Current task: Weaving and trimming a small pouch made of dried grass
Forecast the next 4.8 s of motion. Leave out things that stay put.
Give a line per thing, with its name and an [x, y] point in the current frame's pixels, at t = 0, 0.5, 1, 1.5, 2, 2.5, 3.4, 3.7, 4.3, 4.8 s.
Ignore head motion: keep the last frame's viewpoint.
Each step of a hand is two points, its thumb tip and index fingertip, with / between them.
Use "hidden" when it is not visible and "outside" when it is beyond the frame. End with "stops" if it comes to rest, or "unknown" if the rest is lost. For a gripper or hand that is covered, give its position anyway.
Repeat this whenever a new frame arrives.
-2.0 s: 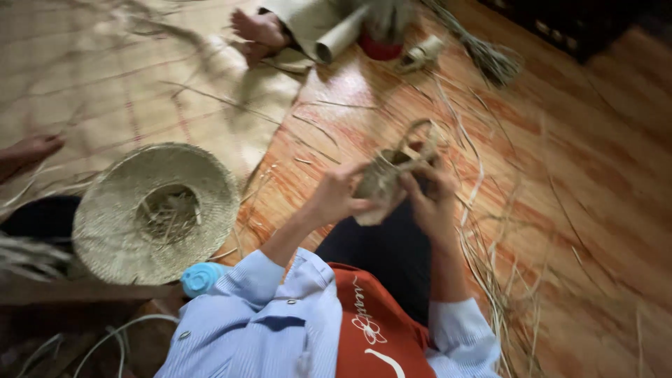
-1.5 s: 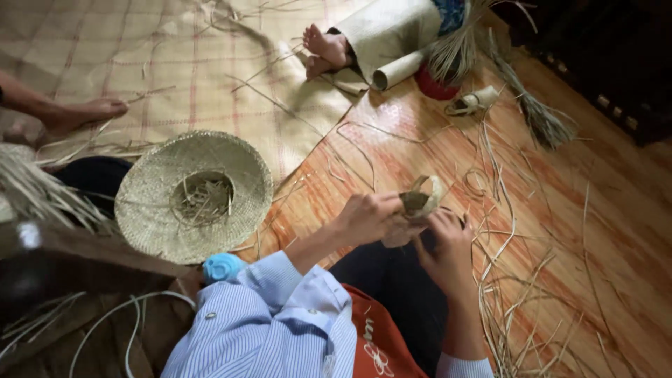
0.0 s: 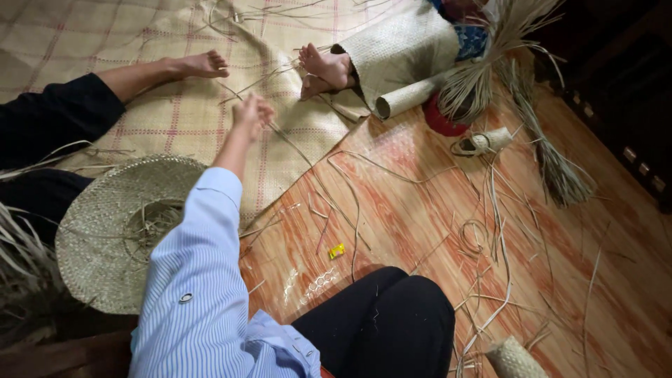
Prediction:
small woven grass pouch with handle: hidden hidden hidden [362, 176] [298, 161] [308, 157] [300, 170] [330, 192] [388, 338] [409, 326]
knife with blue handle: hidden hidden [234, 55] [234, 55] [234, 55] [234, 55] [245, 133] [184, 147] [336, 219] [402, 297]
left hand: [250, 92]/[262, 101] [217, 115]/[242, 123] [265, 170]/[273, 173] [260, 170]/[239, 167] [242, 127]/[238, 128] [230, 67]/[221, 59] [246, 161]/[244, 161] [183, 176]/[172, 172] [327, 256]/[330, 252] [400, 318]/[393, 315]

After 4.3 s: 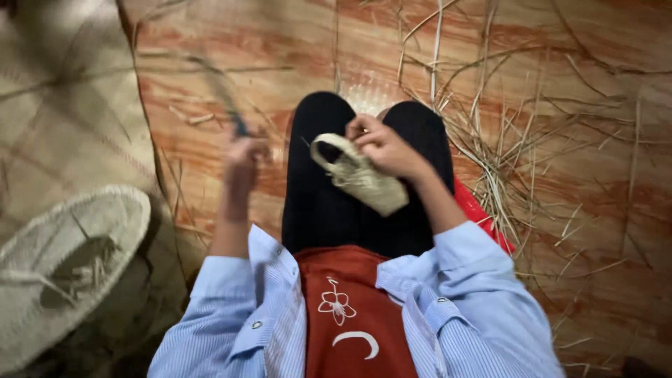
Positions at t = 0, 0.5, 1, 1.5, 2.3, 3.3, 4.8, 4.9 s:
small woven grass pouch with handle: [370, 184] [387, 157] [390, 152] [387, 157] [394, 156] [390, 148] [400, 143] [400, 142]
knife with blue handle: [228, 105] [363, 135] [370, 136] [365, 136] [353, 141] [353, 148] [387, 146] [387, 146]
left hand: [263, 146]/[262, 140] [378, 151]/[368, 154] [386, 158]/[378, 160] [356, 149]/[362, 151] [376, 166]/[365, 159] [376, 168]/[373, 166] [372, 154]/[382, 143] [373, 154]/[381, 144]
right hand: [364, 151]/[356, 154] [394, 167]/[402, 155] [393, 168]/[397, 162] [390, 168]/[391, 167] [382, 175]/[383, 173] [380, 171]/[382, 170] [384, 154]/[385, 154] [384, 154]/[385, 155]

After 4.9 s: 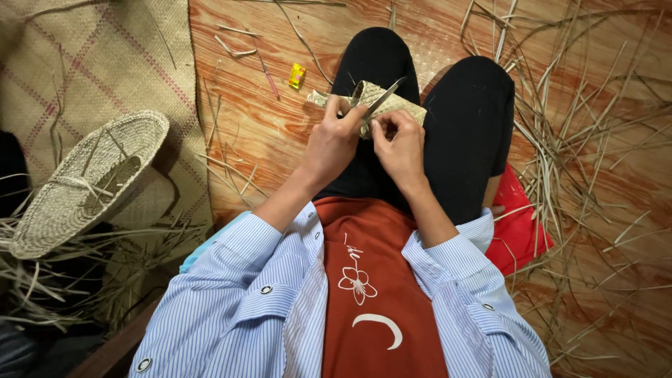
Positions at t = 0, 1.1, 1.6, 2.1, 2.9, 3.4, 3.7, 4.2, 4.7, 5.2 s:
small woven grass pouch with handle: [388, 107] [388, 112] [391, 112] [394, 110] [394, 104] [404, 102] [415, 107] [408, 107] [408, 99] [410, 95]
knife with blue handle: [368, 111] [366, 120] [368, 119] [372, 117] [370, 125] [373, 121] [383, 144] [383, 131] [388, 128] [395, 123]
left hand: [359, 123]/[367, 111] [363, 127]/[362, 129] [365, 126]/[362, 127] [364, 127]/[362, 125] [364, 133]/[358, 136] [375, 127]/[369, 129] [391, 127]/[387, 135] [381, 148]/[380, 137] [381, 155]/[381, 132] [383, 151]/[387, 138]
right hand: [373, 122]/[375, 122] [369, 128]/[373, 130] [369, 126]/[373, 131] [373, 123]/[376, 127] [379, 125]/[384, 121] [389, 122]/[392, 120] [405, 124]/[409, 120] [404, 128]/[408, 126] [401, 119]/[403, 119] [409, 113]/[408, 112]

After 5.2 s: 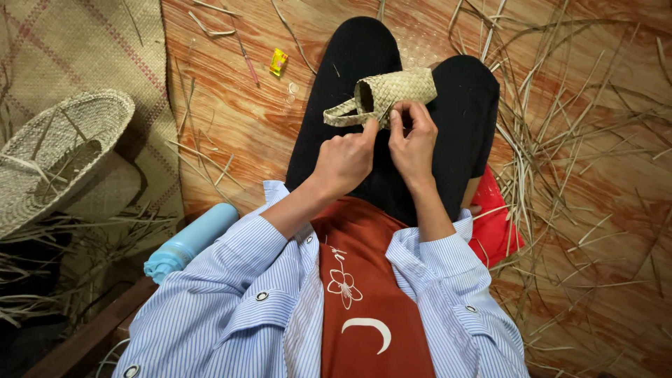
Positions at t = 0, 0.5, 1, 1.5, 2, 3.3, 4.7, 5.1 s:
small woven grass pouch with handle: [396, 91] [394, 93] [397, 91] [370, 115] [360, 124] [360, 118] [367, 106] [375, 107]
knife with blue handle: [379, 120] [382, 123] [370, 105] [365, 91] [354, 105] [362, 112] [320, 116] [331, 118]
left hand: [366, 148]/[371, 135] [372, 139]/[375, 123] [367, 121]/[360, 119] [360, 102]/[358, 97] [347, 132]/[352, 106] [344, 143]/[360, 111] [346, 126]/[336, 121] [350, 131]/[343, 127]
right hand: [394, 111]/[393, 109] [397, 107]/[398, 108] [381, 115]/[394, 109] [372, 112]/[372, 113] [358, 115]/[359, 112] [371, 109]/[369, 107] [358, 119]/[359, 126] [362, 125]/[361, 132]

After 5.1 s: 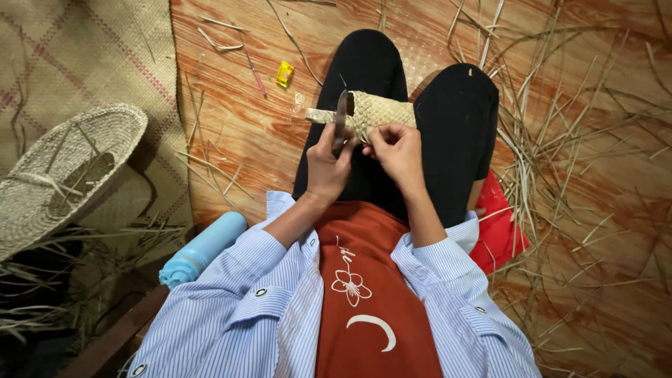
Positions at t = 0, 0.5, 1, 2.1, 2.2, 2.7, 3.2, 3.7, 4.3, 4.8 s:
small woven grass pouch with handle: [380, 114] [381, 115] [382, 102] [377, 102] [378, 104] [374, 99] [358, 88] [352, 85] stops
knife with blue handle: [339, 126] [354, 134] [361, 117] [365, 117] [366, 116] [358, 109] [338, 103] [340, 97] [339, 95] [346, 88]
left hand: [358, 138]/[351, 135] [368, 160]/[346, 142] [341, 149]/[357, 125] [353, 149]/[361, 120] [353, 145]/[359, 117] [345, 136]/[354, 110] [337, 127]/[338, 101] [342, 124]/[343, 98] [337, 128]/[336, 97] [342, 118]/[342, 88]
right hand: [368, 132]/[367, 139] [367, 135]/[367, 135] [376, 131]/[378, 127] [373, 124]/[373, 120] [371, 125]/[371, 120] [362, 122]/[364, 114] [357, 96]/[360, 97] [351, 96]/[354, 96] stops

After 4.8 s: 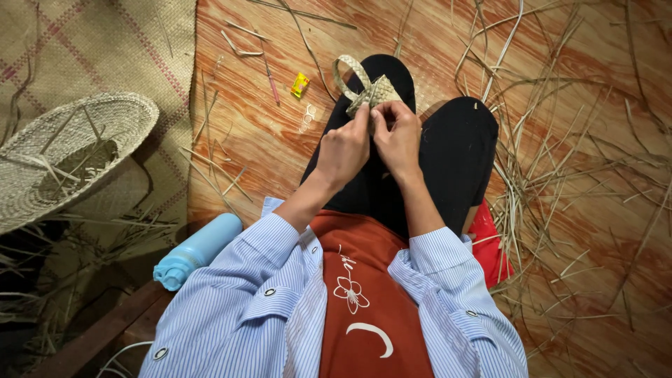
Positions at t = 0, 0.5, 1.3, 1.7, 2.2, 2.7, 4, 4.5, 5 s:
small woven grass pouch with handle: [376, 99] [381, 101] [387, 113] [395, 91] [410, 112] [403, 107] stops
knife with blue handle: [369, 104] [379, 99] [365, 86] [341, 107] [355, 121] [348, 118] [376, 128] [382, 118] [380, 116]
left hand: [361, 132]/[366, 104] [368, 129]/[378, 101] [372, 101]/[369, 86] [375, 116]/[364, 89] [383, 134]/[368, 116] [375, 128]/[362, 110] [365, 158]/[377, 130] [371, 148]/[382, 120] [369, 147]/[379, 118]
right hand: [373, 111]/[373, 111] [383, 110]/[383, 109] [386, 141]/[401, 92] [399, 126]/[400, 106] [390, 138]/[394, 137] [382, 137]/[388, 139] [388, 130]/[390, 129] [386, 132]/[388, 130] [388, 138]/[387, 131]

